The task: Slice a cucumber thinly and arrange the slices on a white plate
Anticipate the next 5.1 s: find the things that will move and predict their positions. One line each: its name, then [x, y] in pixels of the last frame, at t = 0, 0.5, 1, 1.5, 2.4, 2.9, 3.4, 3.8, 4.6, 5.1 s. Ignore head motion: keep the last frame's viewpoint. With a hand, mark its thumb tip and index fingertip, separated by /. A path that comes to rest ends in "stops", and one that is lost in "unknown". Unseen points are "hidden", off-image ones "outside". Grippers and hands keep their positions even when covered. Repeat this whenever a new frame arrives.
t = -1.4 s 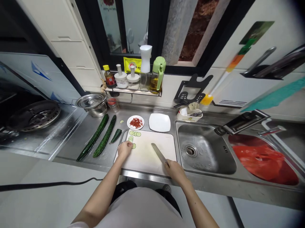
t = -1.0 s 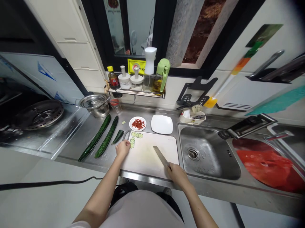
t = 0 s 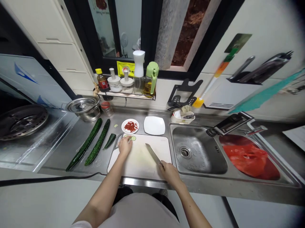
cucumber slice: [133, 138] [134, 138] [138, 144] [140, 149] stops
left hand: [130, 140]/[131, 136] [132, 139]/[133, 136] [136, 143]/[136, 142] [135, 148]/[138, 147] stops
right hand: [161, 164]/[161, 166] [163, 166]/[163, 168] [163, 165]/[163, 167] [159, 167]/[159, 169] [159, 165]/[158, 166] [158, 163]/[155, 163] [159, 165]/[156, 165] [159, 166]/[157, 166] [158, 165]/[156, 164] [159, 165]/[155, 164]

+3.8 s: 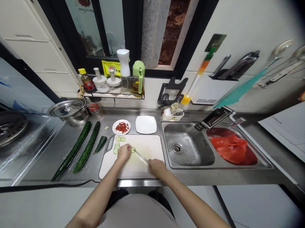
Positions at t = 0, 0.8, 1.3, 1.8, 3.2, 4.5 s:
cucumber slice: [133, 150] [133, 150] [133, 150] [134, 150] [117, 154] hidden
left hand: [129, 150]/[131, 148] [129, 150]/[132, 148] [129, 149]/[131, 148] [131, 149]/[131, 148] [114, 154]/[114, 154] [119, 144]/[119, 141]

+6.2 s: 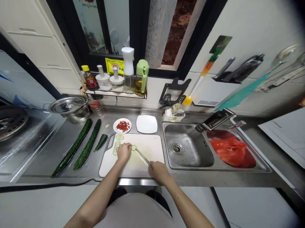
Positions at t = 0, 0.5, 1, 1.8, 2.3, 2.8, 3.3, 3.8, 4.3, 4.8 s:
kitchen knife: [144, 158] [144, 157] [144, 156] [144, 157] [144, 158] [142, 155] [142, 156] [153, 156] [150, 157] [147, 156]
cucumber slice: [134, 148] [134, 148] [134, 148] [135, 148] [135, 148] [134, 148] [135, 148] [135, 149] [133, 151] [118, 154]
left hand: [130, 147]/[132, 146] [131, 147]/[132, 146] [130, 147]/[133, 147] [132, 148]/[132, 146] [132, 148]/[132, 146] [131, 147]/[132, 146] [131, 147]/[132, 146] [134, 146]/[133, 147] [131, 151]/[131, 150] [117, 153]/[116, 154]
right hand: [152, 165]/[152, 167] [153, 164]/[152, 166] [152, 163]/[150, 163] [153, 165]/[151, 164] [153, 165]/[151, 165] [150, 163]/[148, 162] [151, 163]/[149, 163] [159, 164]/[158, 166] [156, 164]/[156, 166] [153, 163]/[153, 165]

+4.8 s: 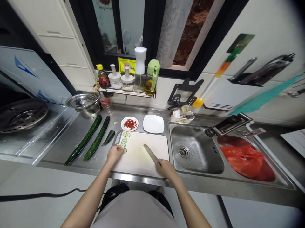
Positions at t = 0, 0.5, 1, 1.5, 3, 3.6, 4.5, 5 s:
kitchen knife: [152, 155] [152, 156] [153, 156] [155, 157] [152, 158] [148, 156] stops
cucumber slice: [127, 134] [127, 134] [127, 134] [128, 134] [139, 145] stops
left hand: [124, 150]/[122, 151] [119, 148]/[118, 146] [127, 136]/[125, 133] [126, 135]/[127, 134] [135, 144]/[137, 142] stops
right hand: [158, 163]/[158, 165] [158, 163]/[158, 166] [160, 164]/[160, 167] [161, 166]/[161, 168] [159, 166]/[158, 168] [156, 163]/[155, 165] [154, 160]/[152, 160] [156, 162]/[154, 162]

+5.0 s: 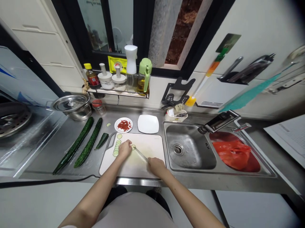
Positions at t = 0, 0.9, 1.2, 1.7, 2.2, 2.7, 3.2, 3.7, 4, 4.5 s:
kitchen knife: [142, 155] [141, 155] [143, 156] [143, 156] [141, 154] [142, 154] [152, 156] [150, 156] [148, 156] [147, 156]
cucumber slice: [133, 147] [133, 147] [133, 147] [133, 147] [133, 146] [132, 146] [132, 145] [127, 151] [122, 154] [116, 153]
left hand: [129, 147]/[131, 144] [130, 146]/[131, 146] [130, 146]/[131, 145] [130, 146]/[133, 145] [129, 146]/[132, 145] [129, 146]/[131, 145] [131, 144]/[131, 144] [127, 148]/[127, 148] [122, 152]/[122, 153] [114, 152]/[114, 152]
right hand: [151, 163]/[149, 163] [150, 162]/[148, 162] [152, 163]/[150, 163] [151, 163]/[149, 163] [149, 161]/[147, 160] [151, 162]/[148, 161] [159, 164]/[158, 166] [156, 163]/[156, 166] [154, 164]/[154, 166] [154, 164]/[154, 167]

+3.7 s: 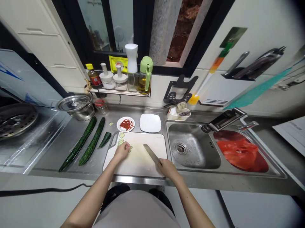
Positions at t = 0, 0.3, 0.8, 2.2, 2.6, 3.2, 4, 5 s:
kitchen knife: [152, 155] [150, 155] [149, 155] [151, 156] [151, 156] [144, 158] [145, 158] [143, 156]
cucumber slice: [130, 149] [124, 153] [119, 152] hidden hidden hidden hidden hidden
cucumber slice: [122, 135] [122, 135] [122, 135] [122, 135] [123, 136] [135, 148] stops
left hand: [129, 147]/[129, 147] [124, 151]/[124, 152] [117, 151]/[117, 151] [121, 136]/[120, 134] [123, 136]/[123, 135] [132, 145]/[133, 144] stops
right hand: [158, 162]/[158, 165] [156, 162]/[156, 165] [156, 163]/[156, 165] [157, 164]/[157, 167] [158, 164]/[158, 166] [152, 165]/[152, 168] [152, 166]/[152, 167] [151, 163]/[150, 164]

